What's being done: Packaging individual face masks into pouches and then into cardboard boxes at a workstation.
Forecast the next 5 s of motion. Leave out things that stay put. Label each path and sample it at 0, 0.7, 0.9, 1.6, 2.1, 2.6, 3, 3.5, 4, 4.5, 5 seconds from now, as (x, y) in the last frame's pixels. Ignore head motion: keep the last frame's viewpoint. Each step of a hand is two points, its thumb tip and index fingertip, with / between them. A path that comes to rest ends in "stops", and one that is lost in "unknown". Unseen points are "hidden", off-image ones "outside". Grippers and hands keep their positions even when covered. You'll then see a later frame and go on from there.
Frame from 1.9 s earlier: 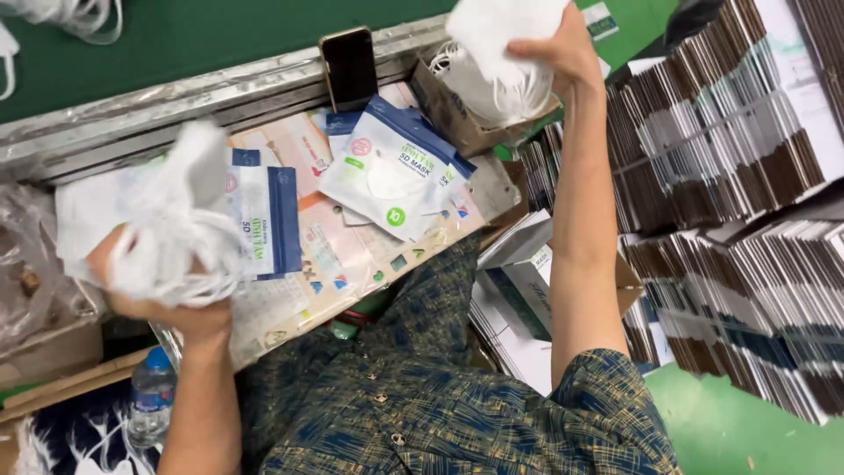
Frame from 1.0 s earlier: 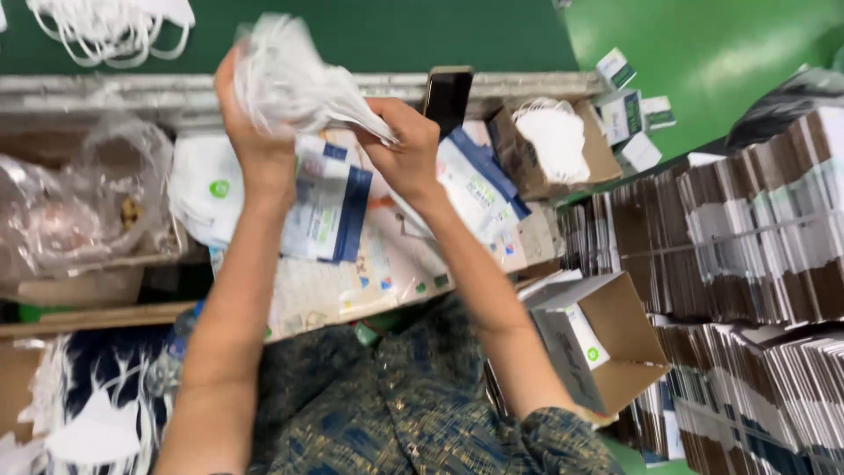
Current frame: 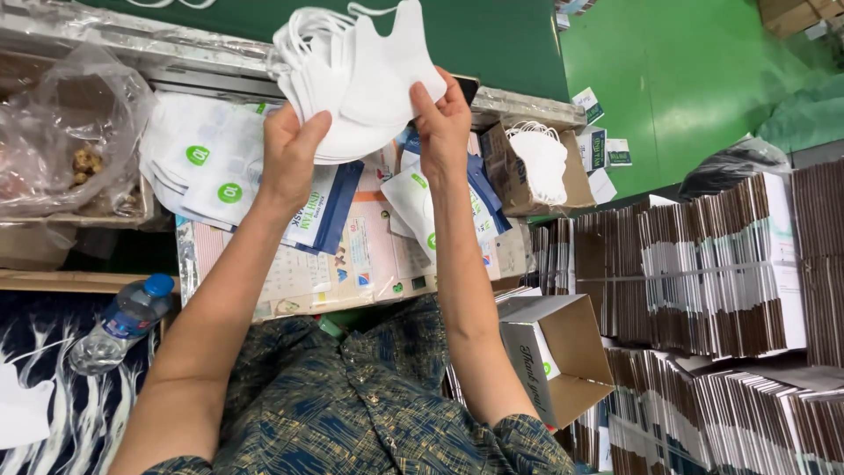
thick stack of white masks: (356, 86) (342, 111) (346, 117) (331, 134) (278, 153) outside outside (347, 197) (559, 167) stops
a few white masks: hidden hidden hidden (413, 150) (384, 138) (155, 284) (37, 365) hidden hidden hidden (3, 389)
stack of white masks: hidden hidden hidden hidden hidden (237, 71) (280, 27) outside outside (411, 36) (451, 192)
left hand: (328, 115)/(339, 98) (328, 126)/(335, 115) (356, 152)/(349, 128) (355, 175)/(341, 144) (306, 190)/(289, 166) (6, 362)/outside outside (348, 210)/(340, 170) (394, 9)/outside (381, 22)/(397, 6) (315, 173)/(333, 157)
right hand: (416, 86)/(427, 69) (417, 130)/(412, 116) (419, 138)/(422, 120) (426, 157)/(415, 130) (394, 152)/(388, 140) (130, 299)/(134, 270) (59, 355)/(81, 309) (370, 206)/(381, 168) (546, 175)/(599, 139) (540, 119)/(588, 73) (452, 202)/(453, 176)

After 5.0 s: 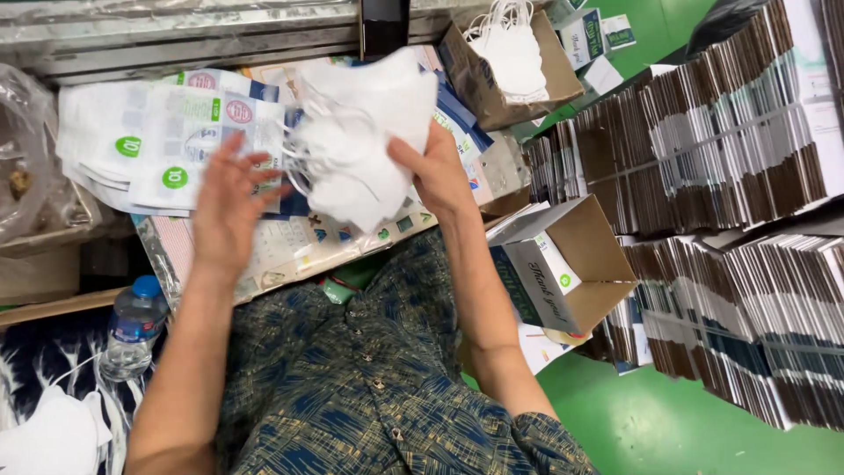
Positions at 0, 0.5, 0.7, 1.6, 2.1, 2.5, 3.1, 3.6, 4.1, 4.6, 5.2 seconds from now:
stack of white masks: (363, 139) (324, 160) (239, 152) (317, 194) (348, 236) (411, 169) (378, 158) (316, 179) hidden hidden hidden
white and blue mask pouch: (218, 152) (218, 152) (218, 152) (218, 152) (218, 152) (228, 138) (227, 143) (313, 192) (367, 198) (374, 203) (443, 111)
pile of filled mask pouches: (448, 132) (448, 132) (448, 132) (448, 132) (448, 132) (448, 132) (448, 132) (448, 132) (448, 132) (448, 132) (397, 104)
left hand: (214, 162)/(243, 134) (324, 200)/(281, 168) (268, 207)/(183, 173) (331, 237)/(243, 158) (350, 248)/(353, 174) (306, 149)/(290, 133) (310, 142)/(301, 144) (341, 176)/(313, 114) (383, 199)/(377, 169) (392, 193)/(391, 179) (368, 54)/(343, 59)
right hand: (391, 145)/(389, 113) (345, 198)/(358, 167) (392, 153)/(440, 110) (325, 231)/(332, 167) (338, 238)/(345, 180) (390, 188)/(406, 166) (359, 188)/(371, 160) (332, 191)/(334, 155) (404, 193)/(394, 176) (404, 194)/(408, 185) (468, 126)/(521, 107)

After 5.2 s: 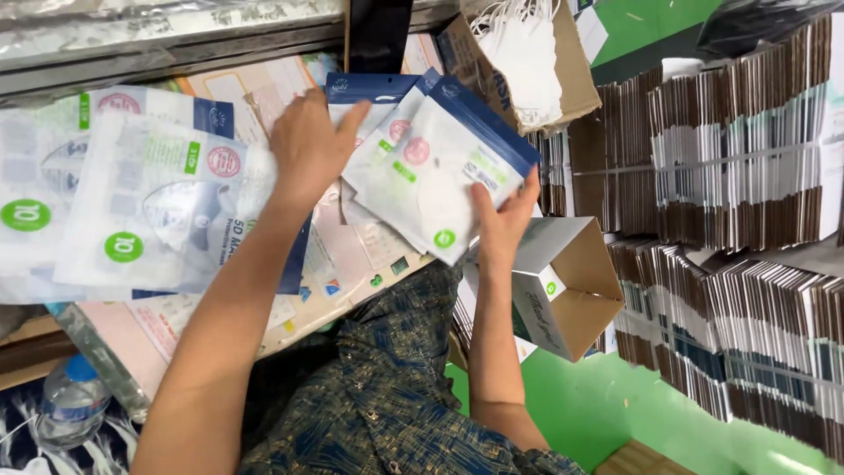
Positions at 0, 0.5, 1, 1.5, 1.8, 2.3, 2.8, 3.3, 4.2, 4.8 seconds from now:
pile of filled mask pouches: (382, 139) (351, 140) (357, 139) (397, 159) stops
stack of white masks: hidden hidden hidden outside outside (403, 259) (334, 251) (339, 299) (378, 268) (299, 273)
white and blue mask pouch: (178, 211) (178, 211) (178, 211) (178, 211) (178, 211) (178, 211) (178, 211) (178, 211) (145, 246) (161, 263)
left hand: (353, 101)/(321, 104) (290, 118)/(281, 87) (295, 95)/(234, 67) outside outside (195, 305)/(226, 228) (337, 300)/(311, 275) (355, 328)/(317, 258) (254, 264)/(230, 259) (250, 253)/(236, 245)
right hand: (474, 187)/(530, 158) (429, 183)/(490, 153) (489, 196)/(497, 160) (414, 166)/(445, 128) (424, 172)/(446, 139) (450, 259)/(440, 196) (361, 292)/(401, 237) (342, 301)/(344, 235) (361, 301)/(369, 268) (302, 313)/(309, 258)

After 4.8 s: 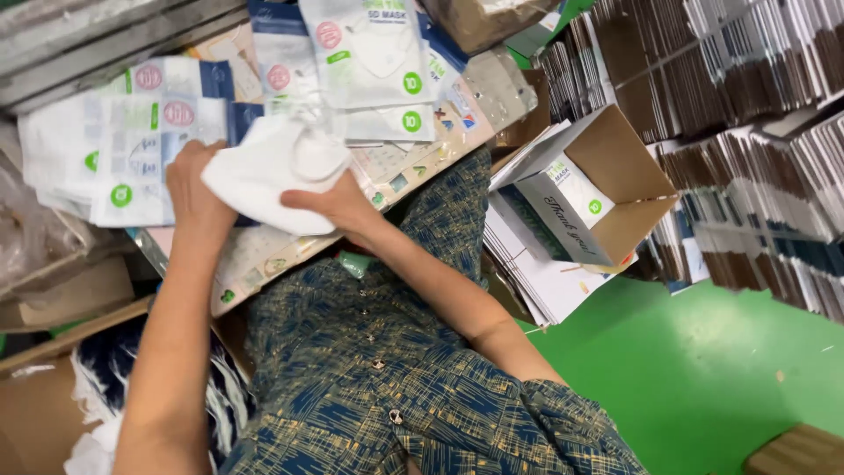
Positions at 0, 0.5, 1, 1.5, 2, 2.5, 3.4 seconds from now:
pile of filled mask pouches: (363, 55) (363, 55) (363, 55) (363, 55) (363, 55) (364, 87) (396, 76)
stack of white masks: (280, 169) (223, 190) hidden hidden hidden hidden hidden
white and blue mask pouch: (171, 172) (228, 156) (312, 190) (345, 177) (361, 139) (367, 47) (401, 63)
left hand: (244, 161)/(232, 156) (243, 168)/(179, 103) (316, 181)/(307, 149) (352, 172)/(346, 152) (318, 73)/(317, 57) (357, 68)/outside (381, 32)/(352, 22)
right hand: (283, 201)/(294, 160) (251, 182)/(224, 152) (323, 181)/(314, 161) (370, 167)/(366, 155) (389, 141)/(447, 44) (391, 61)/(412, 38) (405, 91)/(438, 77)

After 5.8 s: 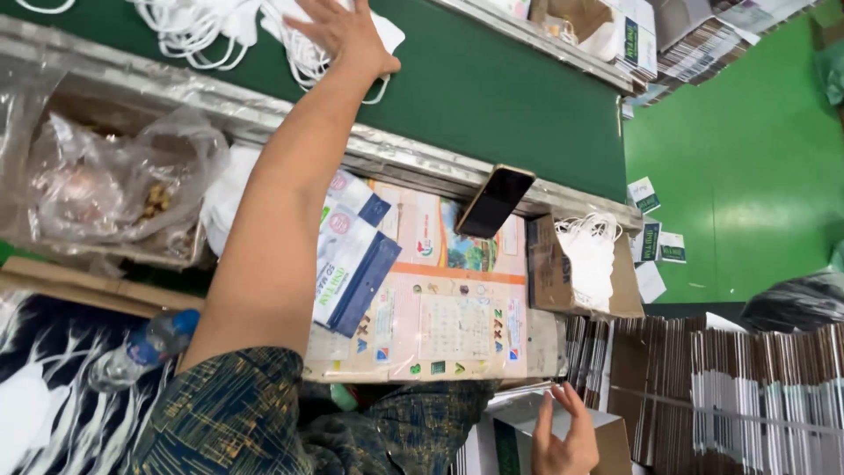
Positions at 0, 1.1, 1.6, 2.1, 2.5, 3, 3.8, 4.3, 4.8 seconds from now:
stack of white masks: (336, 37) (465, 334) (457, 306) (459, 297) (349, 352) (528, 323) (457, 325) (450, 368) (451, 314)
white and blue mask pouch: (346, 270) (346, 270) (346, 270) (346, 270) (346, 270) (346, 270) (346, 270) (346, 270) (308, 238)
left hand: (384, 64)/outside (44, 78)/(24, 45) unknown
right hand: (549, 395)/(570, 385) (477, 331)/(488, 299) (462, 314)/(473, 286) (462, 312)/(475, 289) (391, 357)/(394, 338) (526, 343)/(548, 324) (443, 343)/(468, 313) (423, 341)/(439, 317) (431, 334)/(451, 313)

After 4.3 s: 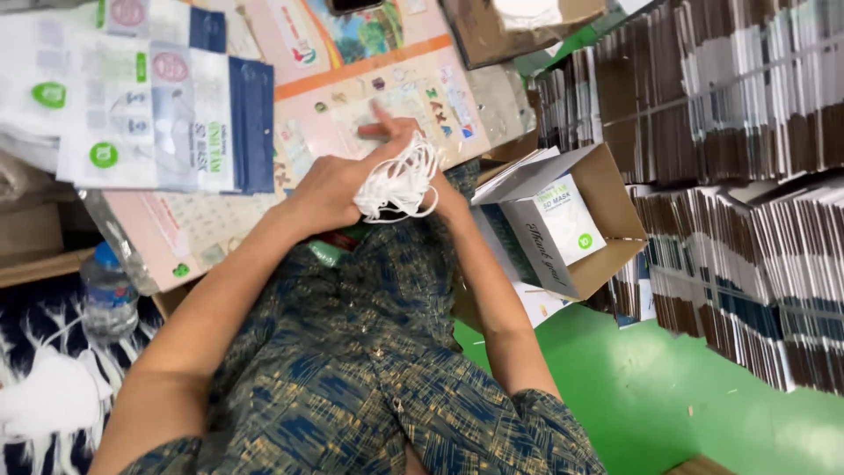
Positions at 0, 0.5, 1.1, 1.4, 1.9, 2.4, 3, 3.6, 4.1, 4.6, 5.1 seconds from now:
stack of white masks: (398, 182) (367, 125) (310, 105) hidden hidden hidden hidden hidden hidden hidden hidden
white and blue mask pouch: (165, 119) (143, 118) (292, 161) (358, 163) (383, 159) (394, 103) (388, 10) (390, 57) stops
stack of white masks: hidden hidden hidden hidden hidden hidden outside (432, 212) (335, 131) (350, 190) (384, 123)
left hand: (375, 194)/(394, 120) (235, 111)/(221, 103) (296, 115)/(262, 36) (379, 141)/(364, 86) (401, 143)/(396, 124) outside outside (263, 129)/(282, 99) (334, 175)/(325, 136) (352, 217)/(343, 170) (277, 109)/(259, 97)
right hand: (366, 171)/(370, 138) (356, 157)/(369, 124) (323, 142)/(327, 94) (403, 165)/(396, 153) (423, 155)/(421, 135) (434, 69)/(435, 54) (401, 30)/outside (445, 156)/(449, 99) (384, 147)/(455, 81) (348, 190)/(352, 115) (362, 148)/(379, 118)

